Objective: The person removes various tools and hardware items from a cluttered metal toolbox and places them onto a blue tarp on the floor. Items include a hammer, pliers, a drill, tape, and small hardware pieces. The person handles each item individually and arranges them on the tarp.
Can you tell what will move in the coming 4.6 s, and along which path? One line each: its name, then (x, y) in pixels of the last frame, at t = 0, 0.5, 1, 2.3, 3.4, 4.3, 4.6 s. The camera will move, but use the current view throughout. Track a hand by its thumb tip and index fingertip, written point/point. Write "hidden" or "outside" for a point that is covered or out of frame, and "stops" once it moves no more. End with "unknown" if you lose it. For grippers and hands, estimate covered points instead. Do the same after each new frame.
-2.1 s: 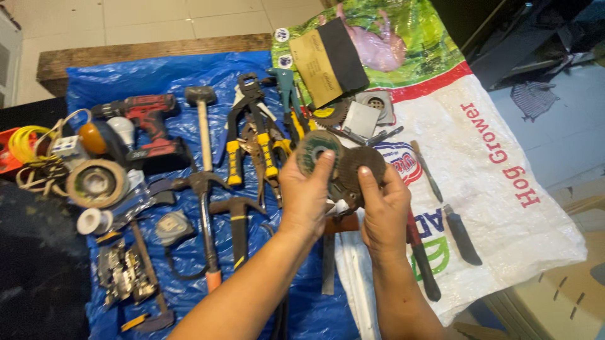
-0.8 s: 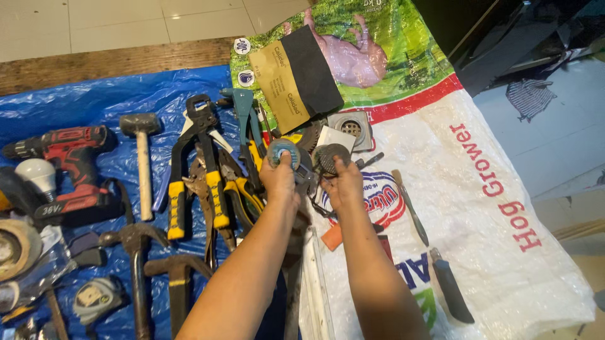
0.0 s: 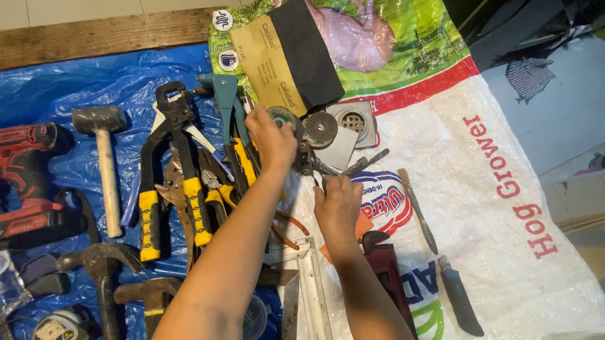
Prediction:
green-labeled grinding disc stack: (281, 121) (280, 138) stops
bent black strap: hidden hidden (440, 137) (499, 223) (561, 268) (561, 268) hidden
small metal bracket: hidden hidden (409, 175) (448, 205) (448, 205) (448, 205) hidden
orange rectangular block: (362, 225) (362, 225) (362, 225) (422, 227) (494, 244) (468, 220) (468, 220)
left hand: (288, 123)/(258, 101) (314, 174)/(303, 150) (426, 181)/(401, 168) (375, 216)/(374, 211) (484, 243)/(477, 246) (340, 253)/(339, 238) (314, 268)/(303, 243)
right hand: (317, 189)/(326, 179) (353, 183)/(348, 180) (471, 160)/(466, 156) (527, 245)/(519, 238) (540, 275)/(561, 271) (473, 227)/(511, 219) (392, 219)/(432, 203)

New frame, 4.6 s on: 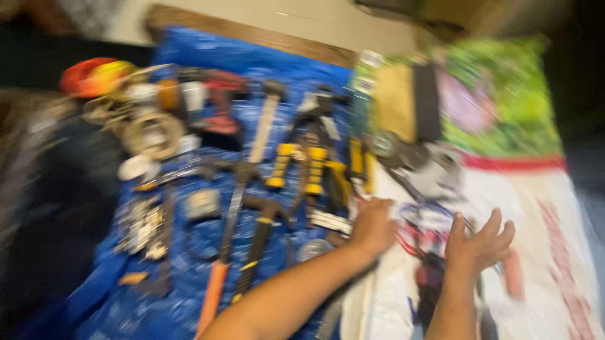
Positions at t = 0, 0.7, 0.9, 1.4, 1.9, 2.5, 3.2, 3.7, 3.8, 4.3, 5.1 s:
left hand: (392, 221)/(390, 202) (160, 173)/(148, 148) (29, 169)/(9, 141) outside outside outside outside outside outside outside outside
right hand: (457, 218)/(495, 214) (177, 176)/(179, 139) (54, 169)/(30, 128) outside outside (6, 197)/(22, 183) outside outside outside outside outside

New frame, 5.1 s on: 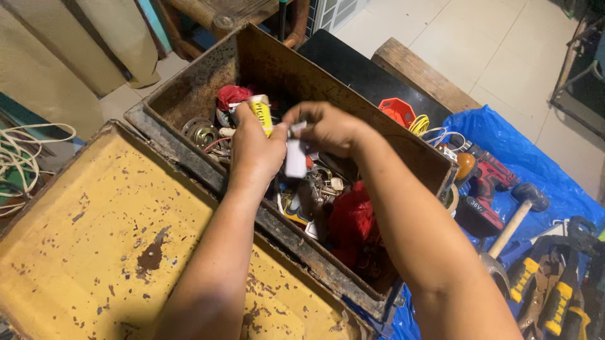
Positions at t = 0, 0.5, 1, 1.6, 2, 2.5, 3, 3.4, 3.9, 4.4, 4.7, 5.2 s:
yellow labeled tube: (262, 115) (244, 102) (248, 99) (232, 103) (204, 76) (211, 73) (208, 67) (228, 78) (341, 103) (511, 234) (552, 321) outside
white plastic piece with cord: (296, 156) (263, 106) (259, 107) (257, 108) (236, 86) (238, 74) (225, 62) (249, 98) (379, 175) hidden hidden hidden
crumpled whitish wrapper: hidden (297, 145) (291, 121) (283, 88) (259, 83) (261, 84) (252, 78) (258, 113) hidden hidden hidden hidden
small red plastic scrap: (233, 96) (233, 96) (233, 96) hidden hidden hidden (264, 71) (272, 76) (380, 115) (583, 285) outside outside
left hand: (281, 127)/(252, 106) (280, 124)/(242, 97) (278, 123)/(241, 102) (268, 100)/(257, 91) (248, 82)/(224, 72) (258, 79)/(220, 62) (249, 72)/(214, 58) (264, 87)/(240, 73) (360, 112)/(368, 108) (546, 263)/(542, 251) outside/(575, 338) outside
right hand: (290, 134)/(284, 125) (281, 102)/(283, 106) (298, 137)/(306, 130) (296, 89)/(293, 80) (269, 103)/(259, 83) (241, 104)/(241, 87) (261, 83)/(266, 73) (273, 83)/(268, 69) (404, 122)/(378, 107) (604, 309)/(579, 277) outside outside

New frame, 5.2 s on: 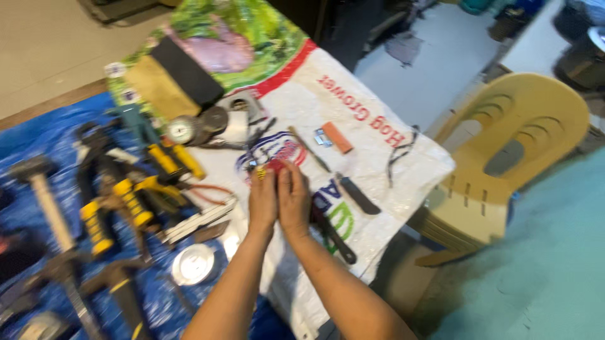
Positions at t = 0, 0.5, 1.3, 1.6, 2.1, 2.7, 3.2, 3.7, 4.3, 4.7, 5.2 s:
yellow labeled tube: (260, 174) (379, 142) (381, 160) stops
small red plastic scrap: (275, 166) (395, 137) (405, 153) stops
left hand: (267, 171)/(269, 166) (386, 139)/(375, 131) (375, 151)/(368, 134) (303, 162)/(295, 143) (114, 264)/(82, 241) outside outside outside outside outside outside
right hand: (284, 171)/(284, 161) (394, 142)/(404, 130) (378, 151)/(388, 133) (302, 166)/(303, 145) (121, 264)/(91, 240) outside outside unknown

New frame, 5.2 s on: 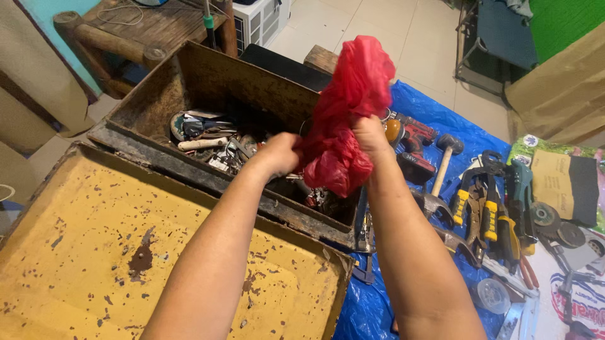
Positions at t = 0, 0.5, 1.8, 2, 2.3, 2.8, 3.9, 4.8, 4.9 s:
red plastic bag: (345, 118) (314, 117) (434, 103) (485, 116) outside outside outside outside outside
black and yellow handled pliers: hidden hidden (363, 117) (398, 124) (488, 167) (579, 299) outside (550, 250) (547, 244)
left hand: (304, 154)/(309, 147) (283, 130)/(293, 128) (362, 150)/(363, 128) (396, 155)/(391, 147) (487, 199)/(471, 184) (563, 309)/(581, 292) outside (557, 273)/(569, 268) (546, 261)/(557, 254)
right hand: (346, 108)/(341, 101) (291, 159)/(288, 149) (420, 103)/(397, 94) (466, 112)/(456, 98) (527, 178)/(533, 162) (579, 324)/(583, 312) outside (556, 284)/(585, 265) (545, 274)/(576, 256)

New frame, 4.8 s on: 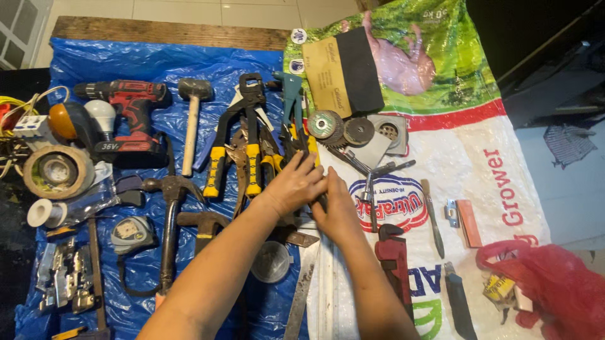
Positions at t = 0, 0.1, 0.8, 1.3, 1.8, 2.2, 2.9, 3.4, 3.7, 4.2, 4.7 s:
black and yellow handled pliers: (302, 165) (300, 159) (293, 159) stops
left hand: (317, 186)/(326, 174) (304, 178)/(312, 165) (275, 186)/(278, 155) (163, 212)/(159, 184) outside outside outside outside outside outside outside
right hand: (313, 202)/(332, 165) (302, 196)/(320, 160) (277, 199)/(292, 169) (170, 231)/(168, 185) outside outside outside outside outside outside outside

